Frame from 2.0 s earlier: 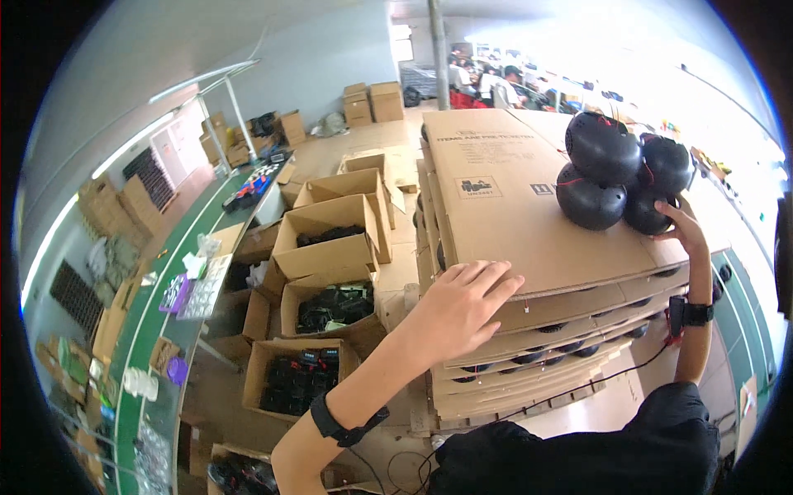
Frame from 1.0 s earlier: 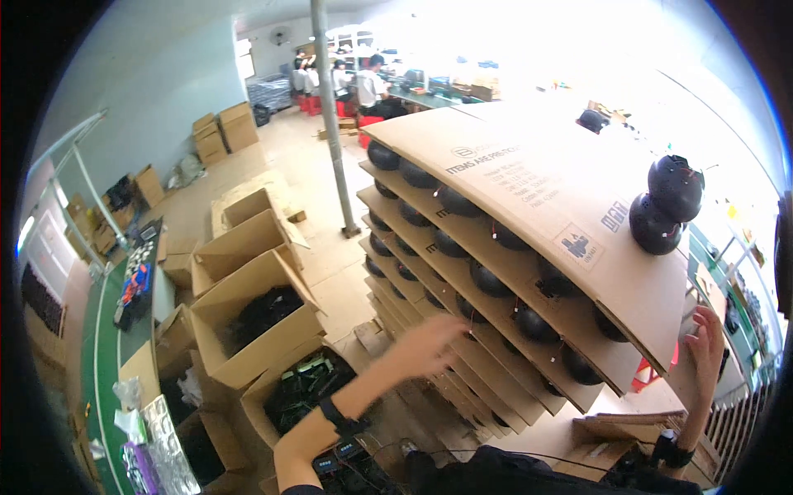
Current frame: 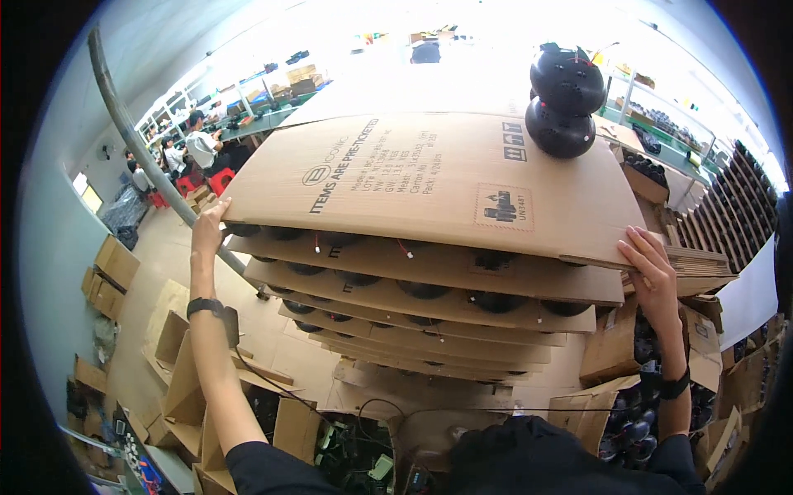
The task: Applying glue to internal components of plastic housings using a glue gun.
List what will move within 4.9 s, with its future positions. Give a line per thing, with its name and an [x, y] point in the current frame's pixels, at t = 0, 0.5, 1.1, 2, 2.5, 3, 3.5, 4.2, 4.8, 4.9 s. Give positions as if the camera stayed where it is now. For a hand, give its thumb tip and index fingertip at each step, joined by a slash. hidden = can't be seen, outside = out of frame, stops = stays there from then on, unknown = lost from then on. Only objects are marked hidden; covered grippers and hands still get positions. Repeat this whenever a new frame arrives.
round black plastic housing: [570, 84] [570, 84] [555, 80] [230, 178] [219, 178] stops
round black plastic housing: [560, 127] [560, 127] [560, 127] [564, 125] [476, 138] [353, 150] [296, 160] [266, 171] [239, 176] [239, 176]
left hand: [228, 227]/[228, 196] [263, 214]/[269, 162] [580, 93]/[519, 35] [227, 191]/[202, 161] [362, 195]/[336, 93] [347, 171]/[305, 104] [309, 173]/[272, 121] [268, 190]/[237, 132] [446, 171]/[456, 79] [473, 156]/[477, 87]
right hand: [636, 270]/[623, 244] [622, 272]/[615, 247] [616, 288]/[614, 255] [576, 128]/[593, 86] [494, 151]/[509, 90] [553, 56]/[560, 33] [557, 69]/[572, 36] [555, 66]/[582, 33] [549, 75]/[587, 37] [572, 83]/[606, 39]

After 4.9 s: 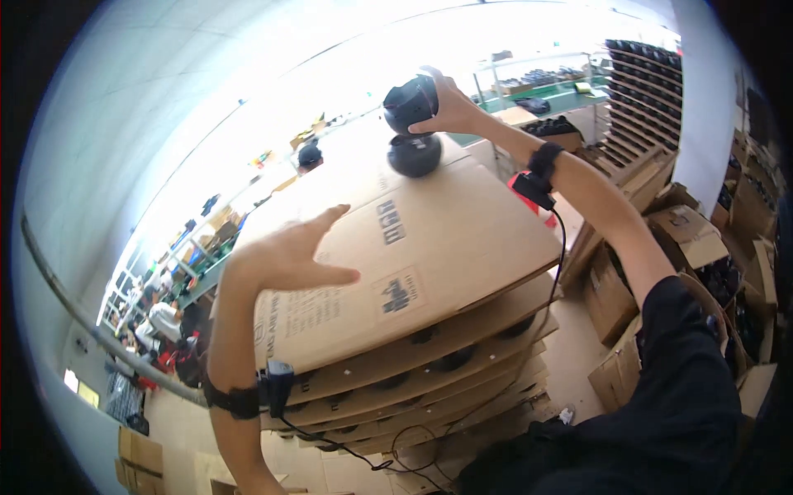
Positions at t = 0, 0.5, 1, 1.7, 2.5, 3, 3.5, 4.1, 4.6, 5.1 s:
round black plastic housing: [413, 105] [484, 223] [492, 230] [328, 302] [306, 302] [306, 302] [306, 302] [306, 302] hidden hidden
round black plastic housing: [414, 153] [403, 156] [349, 251] [262, 319] [236, 337] [236, 337] [236, 337] [236, 337] hidden hidden
left hand: [347, 273]/[328, 204] [420, 162]/[374, 129] [353, 282]/[311, 208] [271, 347]/[223, 291] [468, 487]/[467, 484] [560, 422]/[554, 419] [569, 352]/[564, 352] [519, 307]/[516, 313] [480, 267]/[480, 273] [488, 206]/[488, 211]
right hand: [412, 132]/[421, 66] [511, 263]/[505, 160] [524, 266]/[502, 166] [333, 343]/[343, 252] [602, 390]/[600, 385] [624, 392]/[618, 396] [628, 342]/[624, 344] [571, 268]/[569, 273] [554, 233]/[555, 238] [545, 197]/[546, 203]

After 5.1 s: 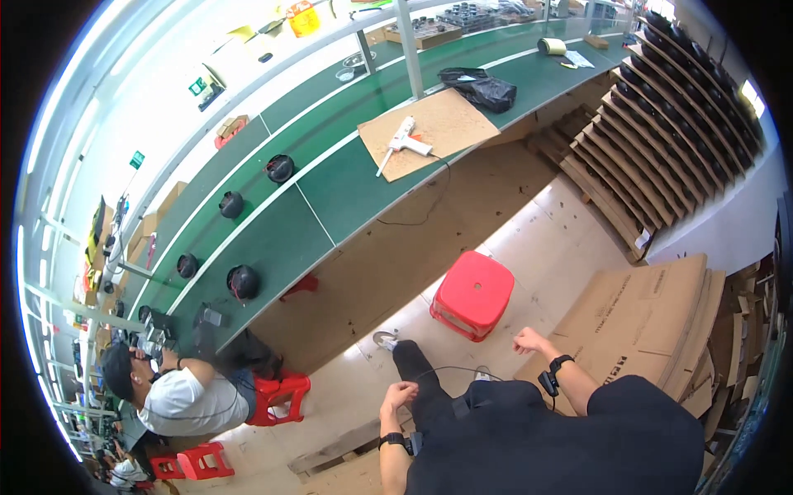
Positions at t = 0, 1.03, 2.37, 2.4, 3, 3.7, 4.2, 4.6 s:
round black plastic housing: [280, 168] [280, 168] [337, 169] [337, 171] [346, 182] stops
white hot glue gun: [404, 137] [404, 137] [365, 152] [364, 152] [360, 169] [358, 171] [357, 168] [363, 160]
left hand: [415, 385]/[414, 383] [282, 185]/[276, 194] [329, 175]/[330, 177] [329, 177]/[330, 179] [339, 178]/[339, 182] [332, 186]/[334, 185] [329, 189]/[326, 183] [333, 182]/[333, 181]
right hand: [514, 342]/[514, 349] [453, 232]/[453, 231] [378, 168]/[377, 169] [378, 169]/[377, 170] [378, 186]/[381, 179] [376, 187]/[380, 182] [376, 184]/[379, 179] [383, 173]/[387, 170]

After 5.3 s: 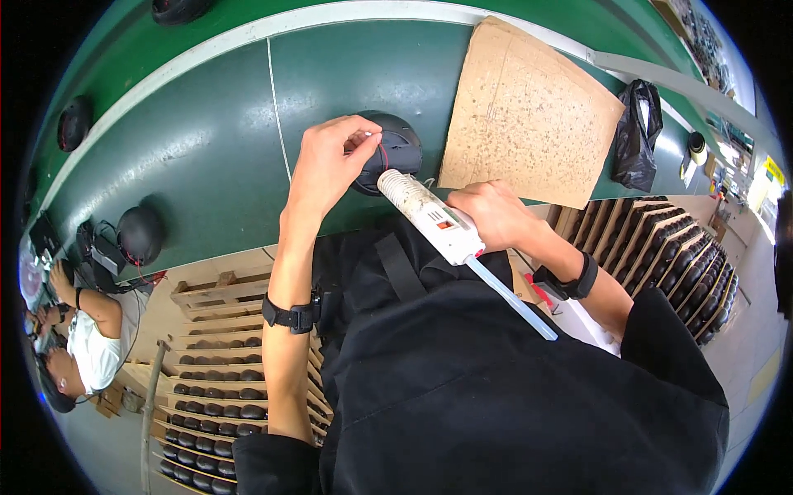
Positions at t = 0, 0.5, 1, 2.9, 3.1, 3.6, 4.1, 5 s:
round black plastic housing: [181, 6] [181, 6] [181, 6] [300, 112] [386, 176] [376, 181] [372, 176] [360, 171]
white hot glue gun: [436, 220] [439, 219] [451, 216] [495, 197] [462, 208] [439, 246] [408, 252] [416, 248]
left hand: [376, 138]/[375, 129] [339, 203]/[338, 200] [336, 192]/[329, 172] [293, 154]/[289, 128] [353, 206]/[360, 179] [352, 179]/[352, 168] [378, 167]/[380, 157] [348, 184]/[353, 174]
right hand: [462, 235]/[460, 215] [468, 232]/[461, 214] [471, 240]/[467, 211] [482, 228]/[477, 211] [460, 237]/[462, 215] [451, 274]/[451, 248] [429, 276]/[424, 249] [439, 274]/[436, 248]

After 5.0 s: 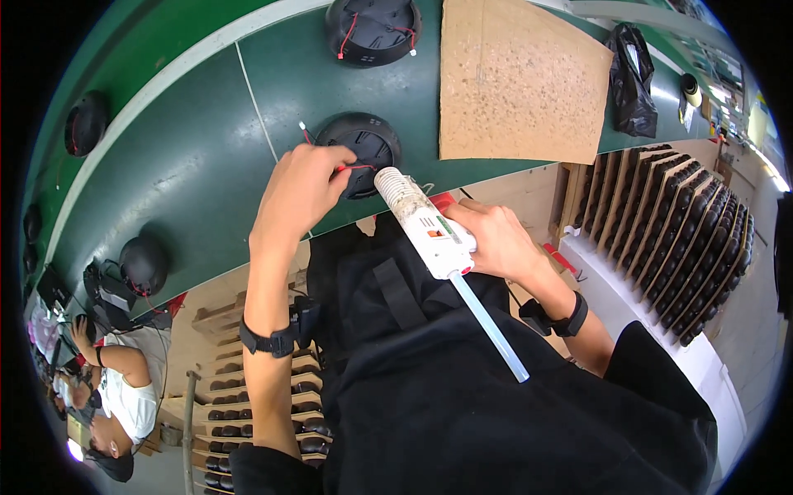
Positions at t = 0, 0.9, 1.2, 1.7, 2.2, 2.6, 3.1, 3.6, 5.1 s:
round black plastic housing: [358, 155] [358, 155] [358, 155] [358, 155] [358, 155] [358, 155] [354, 155] [341, 141] [280, 240]
white hot glue gun: [429, 226] [435, 225] [440, 219] [405, 207] [405, 204] [410, 201] [404, 201] [519, 135] [489, 114]
left hand: [345, 170]/[349, 159] [356, 212]/[356, 202] [339, 169]/[330, 163] [351, 111]/[351, 110] [335, 110]/[333, 117] [308, 159]/[310, 157] [338, 203]/[318, 127] [350, 183]/[311, 112] [317, 240]/[246, 253]
right hand: [459, 249]/[451, 222] [451, 252]/[450, 220] [456, 246]/[449, 212] [445, 222]/[426, 195] [431, 220]/[430, 195] [438, 220]/[430, 194] [449, 214]/[446, 199] [504, 181]/[497, 154] [373, 31]/outside

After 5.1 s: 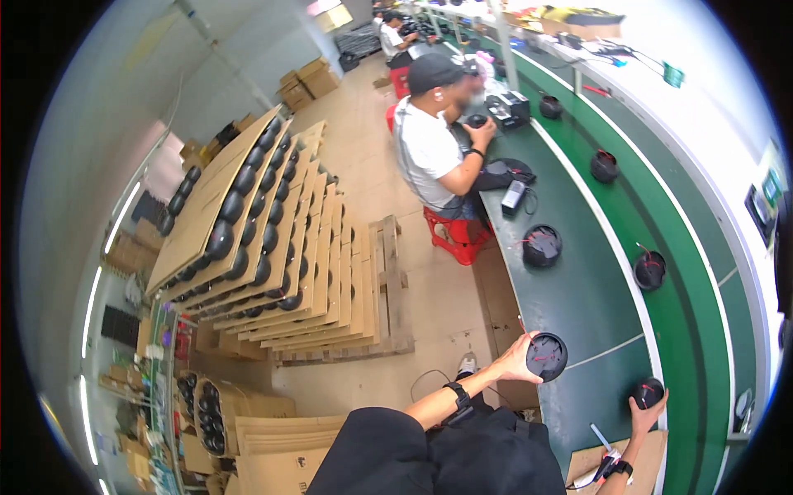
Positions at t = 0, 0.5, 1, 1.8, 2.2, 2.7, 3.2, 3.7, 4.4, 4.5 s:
round black plastic housing: [647, 395] [527, 337] [234, 200] [186, 227] [185, 234] [157, 267] [152, 273] [147, 272] hidden hidden
round black plastic housing: [544, 356] [401, 314] [258, 333] [156, 254] [163, 244] [155, 247] [155, 247] [155, 247] hidden hidden
left hand: [537, 380]/[537, 330] [406, 340]/[382, 298] [271, 352]/[238, 325] [157, 257]/[149, 247] [159, 250]/[158, 245] [158, 282]/[154, 247] [152, 282]/[147, 268] [152, 267]/[140, 261] [343, 361]/[352, 360] [361, 346]/[366, 344]
right hand: [634, 401]/[669, 388] [520, 354]/[567, 319] [248, 220]/[238, 165] [194, 238]/[184, 199] [191, 247]/[184, 207] [165, 276]/[158, 243] [190, 281]/[174, 268] [189, 302]/[178, 290] [401, 473]/[404, 472] [405, 473]/[406, 471]

